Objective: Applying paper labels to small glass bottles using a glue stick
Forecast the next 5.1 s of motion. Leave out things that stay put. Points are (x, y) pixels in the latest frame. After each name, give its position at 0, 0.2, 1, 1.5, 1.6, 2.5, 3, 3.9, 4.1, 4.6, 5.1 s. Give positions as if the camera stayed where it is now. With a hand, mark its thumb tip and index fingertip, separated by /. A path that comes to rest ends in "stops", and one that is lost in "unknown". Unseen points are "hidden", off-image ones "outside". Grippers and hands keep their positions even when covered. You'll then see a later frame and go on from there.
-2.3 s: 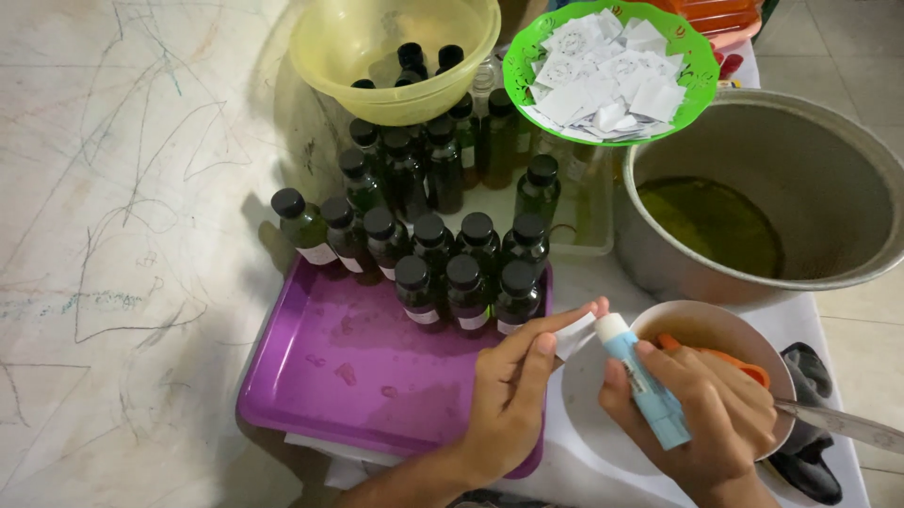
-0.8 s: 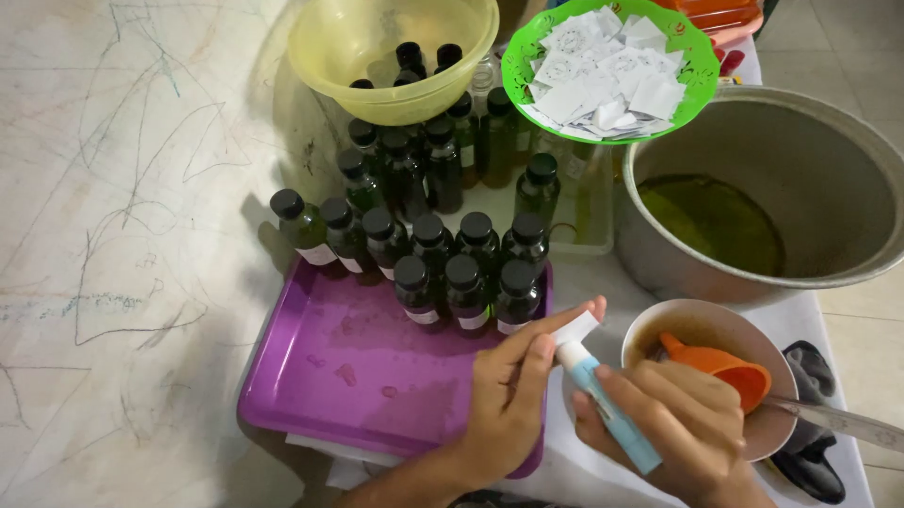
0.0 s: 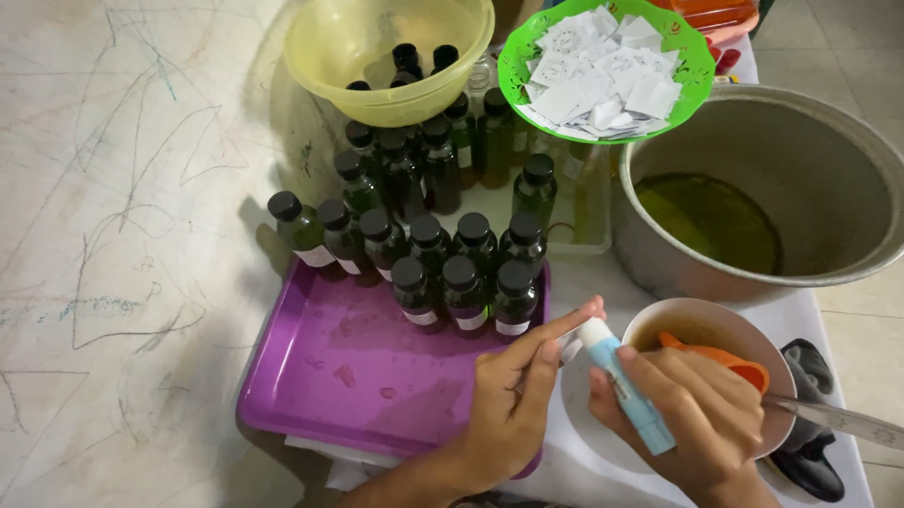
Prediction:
light blue glue stick: (626, 385) (632, 392) (748, 317) (684, 378) (663, 391) (656, 379) (718, 317) (754, 302) (761, 299) (776, 300) (790, 294)
white paper label: (571, 346) (574, 335) (570, 402) (567, 459) (561, 468) (558, 444) (601, 320) (644, 292) (644, 287) (653, 283) (665, 281)
black-capped bottle of green liquid: (534, 192) (534, 192) (534, 192) (534, 192) (534, 192) (534, 192) (534, 192) (509, 163) (480, 128) (484, 298) (537, 359)
left hand: (555, 344)/(588, 307) (551, 343)/(582, 301) (556, 360)/(601, 339) (557, 428)/(541, 295) (559, 440)/(550, 281) (568, 405)/(556, 297) (537, 239)/(531, 198) (513, 196)/(523, 136) (493, 165)/(470, 18) (431, 244)/(494, 218) (512, 340)/(541, 308)
right hand: (597, 370)/(625, 354) (604, 377)/(633, 361) (714, 312)/(803, 319) (600, 409)/(645, 398) (583, 439)/(627, 420) (564, 432)/(630, 419) (629, 330)/(680, 348) (659, 312)/(710, 314) (662, 309)/(716, 309) (670, 307)/(729, 307) (691, 294)/(737, 301)

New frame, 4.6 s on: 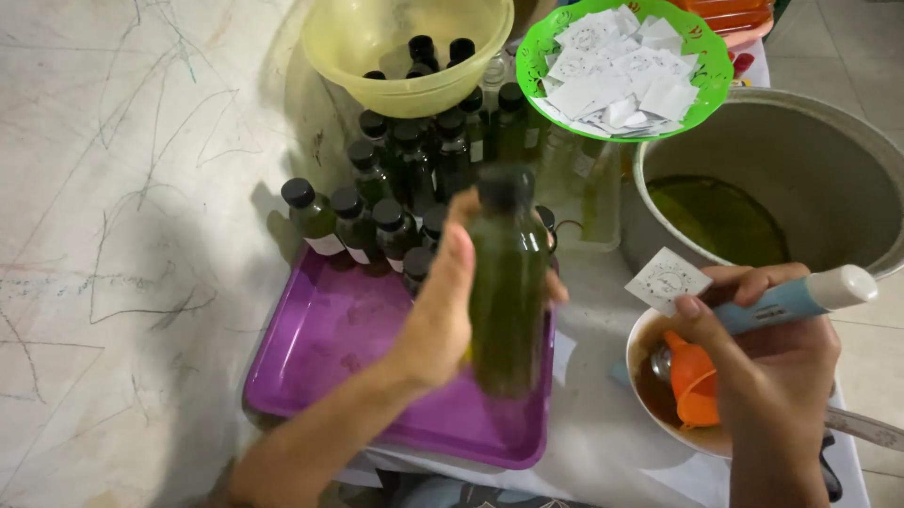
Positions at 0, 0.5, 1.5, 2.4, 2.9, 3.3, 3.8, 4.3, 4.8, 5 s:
light blue glue stick: (791, 301) (805, 296) (798, 305) (704, 328) (706, 328) (710, 330) (713, 329) (714, 327) (702, 328) (706, 332)
white paper label: (668, 281) (679, 279) (680, 330) (593, 368) stops
black-capped bottle of green liquid: (507, 286) (552, 347) (571, 333) (572, 331) (576, 334) (577, 333) (578, 334) (579, 334) (574, 336) (570, 334)
left hand: (458, 231)/(517, 210) (528, 331)/(557, 300) (535, 328)/(587, 296) (537, 334)/(584, 293) (569, 382)/(579, 304) (577, 374)/(581, 302) (580, 374)/(583, 303) (582, 375)/(582, 308) (588, 382)/(576, 310) (586, 381)/(559, 299)
right hand: (684, 305)/(743, 306) (706, 293)/(752, 300) (700, 335)/(753, 316) (626, 360)/(668, 349) (626, 360)/(672, 348) (626, 359)/(673, 348) (626, 361)/(674, 344) (625, 362)/(673, 341) (623, 355)/(661, 343) (618, 352)/(660, 340)

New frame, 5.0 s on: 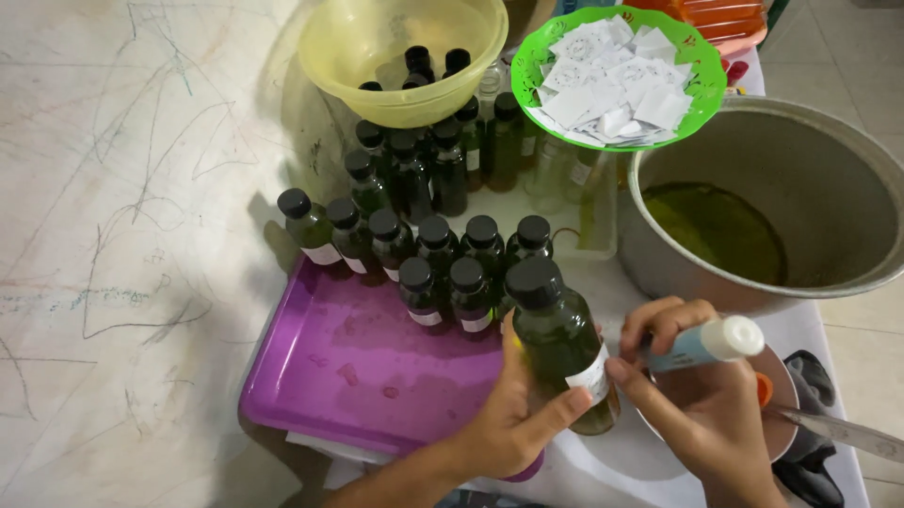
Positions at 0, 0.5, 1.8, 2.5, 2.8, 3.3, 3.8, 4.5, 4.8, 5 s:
light blue glue stick: (702, 344) (696, 364) (674, 353) (664, 351) (681, 345) (684, 351) (668, 358) (674, 351) (658, 346) (650, 337)
white paper label: (590, 378) (588, 381) (595, 409) (578, 399) (578, 386) (583, 385) (590, 392) (591, 403) (572, 402) (551, 406)
black-capped bottle of green liquid: (564, 349) (557, 348) (565, 377) (553, 368) (557, 365) (558, 363) (565, 361) (571, 370) (556, 365) (539, 364)
left hand: (583, 394)/(555, 311) (585, 398)/(537, 305) (587, 421)/(560, 334) (566, 403)/(546, 305) (584, 421)/(573, 330) (587, 426)/(570, 332) (580, 419)/(566, 322) (565, 389)/(574, 328) (550, 376)/(565, 314) (543, 374)/(555, 320)
right hand: (615, 365)/(656, 353) (613, 365)/(654, 363) (616, 361)/(624, 359) (606, 376)/(623, 356) (613, 383)/(644, 347) (603, 402)/(643, 350) (570, 416)/(633, 354) (605, 390)/(637, 354) (598, 373)/(623, 354) (583, 359)/(614, 353)

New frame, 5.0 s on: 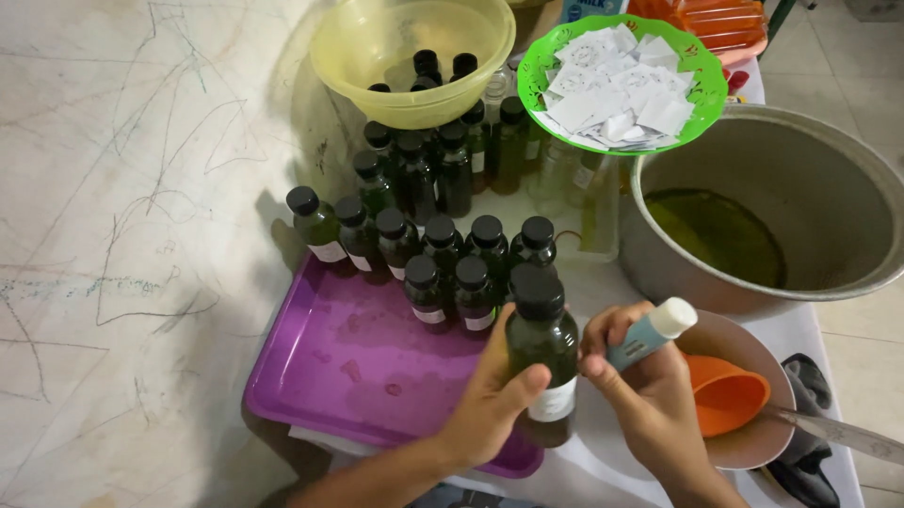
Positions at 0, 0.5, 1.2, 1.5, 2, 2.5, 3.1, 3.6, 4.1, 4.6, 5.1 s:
light blue glue stick: (650, 334) (690, 329) (657, 336) (660, 335) (715, 342) (669, 370) (647, 400) (647, 400) (648, 399) (660, 401) (856, 420)
white paper label: (552, 401) (361, 326) (389, 310) stops
black-capped bottle of green liquid: (542, 357) (342, 296) (376, 287) (387, 287) stops
black-capped bottle of green liquid: (508, 147) (508, 147) (508, 147) (508, 147) (508, 147) (508, 147) (508, 147) (508, 147) (524, 191) (529, 194) (546, 140)
green plastic basket of labels: (621, 85) (621, 85) (621, 85) (621, 85) (621, 85) (621, 85) (642, 83) stops
left hand: (546, 368)/(557, 317) (349, 303)/(341, 258) (369, 295)/(365, 260) (377, 313)/(358, 259) (388, 314)/(365, 270) (371, 263)/(356, 264) (499, 133)/(537, 72) (496, 107)/(544, 36) (509, 180)/(554, 80) (547, 203)/(529, 99) (563, 135)/outside
right hand: (585, 355)/(614, 350) (620, 336)/(654, 333) (589, 348)/(624, 340) (590, 347)/(626, 338) (642, 349)/(669, 342) (630, 380)/(612, 376) (616, 406)/(612, 392) (615, 405)/(614, 391) (619, 408)/(615, 392) (627, 408)/(624, 394) (795, 399)/(828, 394)

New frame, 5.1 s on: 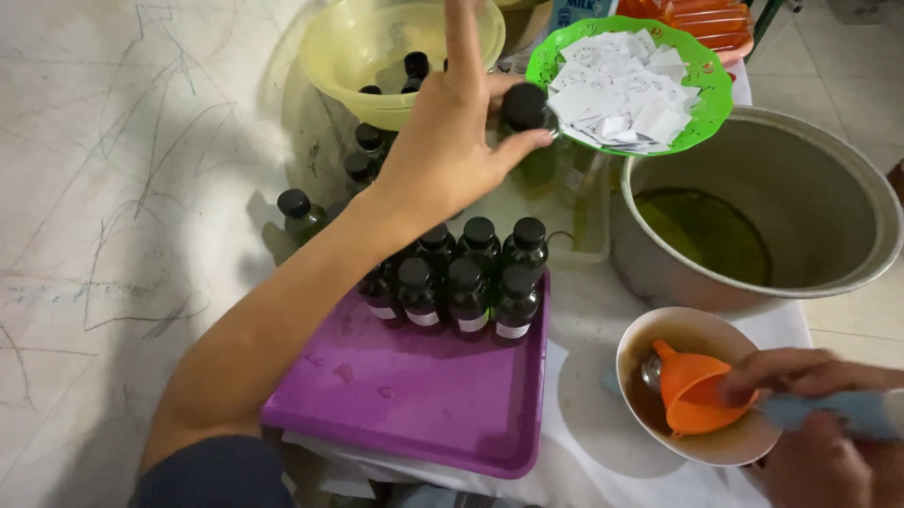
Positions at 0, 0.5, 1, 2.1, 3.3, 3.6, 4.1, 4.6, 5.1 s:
light blue glue stick: (836, 415) (845, 343) (773, 337) (753, 335) (686, 371) (700, 359) (619, 392) (618, 413) (637, 415)
black-capped bottle of green liquid: (528, 141) (605, 333) (586, 318) stops
white paper label: hidden hidden hidden hidden (579, 374) (559, 338) (564, 345) (581, 344) (576, 369)
left hand: (550, 136)/outside (607, 343)/(668, 242) (594, 284)/(646, 233) (574, 0)/(563, 15) (580, 395)/(592, 311) (555, 351)/(580, 324) (558, 357)/(582, 320) (568, 366)/(585, 320) (569, 380)/(594, 340)
right hand: (778, 395)/(809, 389) (793, 332)/(768, 338) (732, 340)/(748, 318) (717, 344)/(711, 327) (605, 367)/(655, 361) (675, 373)/(659, 345) (591, 375)/(611, 354) (574, 412)/(606, 383) (610, 400)/(636, 380)

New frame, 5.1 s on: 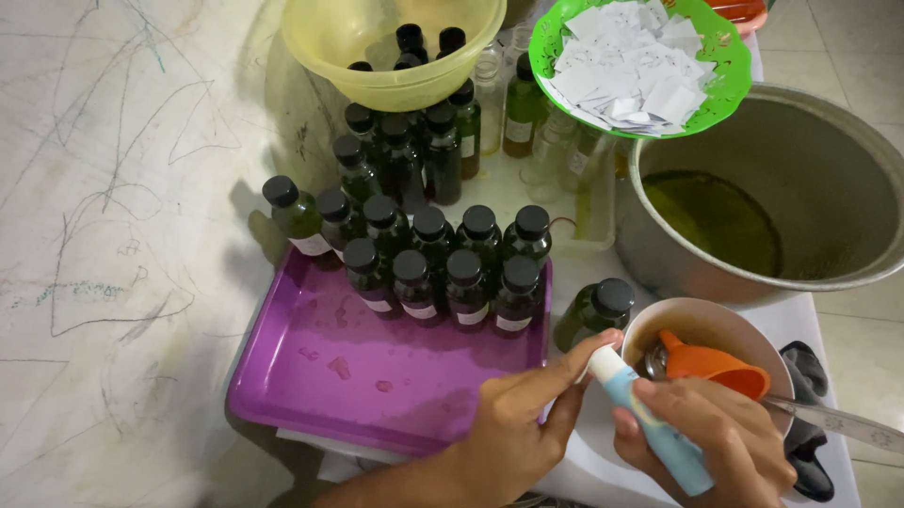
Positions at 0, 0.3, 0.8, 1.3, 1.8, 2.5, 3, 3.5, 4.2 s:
light blue glue stick: (650, 421) (654, 409) (657, 422) (673, 412) (655, 421) (678, 432) (643, 418) (680, 435) (657, 413)
white paper label: (585, 371) hidden hidden hidden hidden (593, 359) (594, 345) (586, 348) (590, 335)
left hand: (576, 382)/(605, 341) (583, 376)/(602, 336) (585, 377)/(607, 339) (578, 378)/(608, 340) (577, 374)/(606, 341) (588, 371)/(615, 339) (576, 371)/(602, 331) (589, 365)/(606, 324) (513, 379)/(615, 312)
right hand: (620, 403)/(649, 383) (626, 399)/(661, 380) (624, 408)/(652, 387) (647, 393)/(671, 374) (627, 402)/(648, 390) (655, 431)/(659, 398) (611, 405)/(638, 384) (653, 436)/(663, 397) (629, 397)/(662, 385)

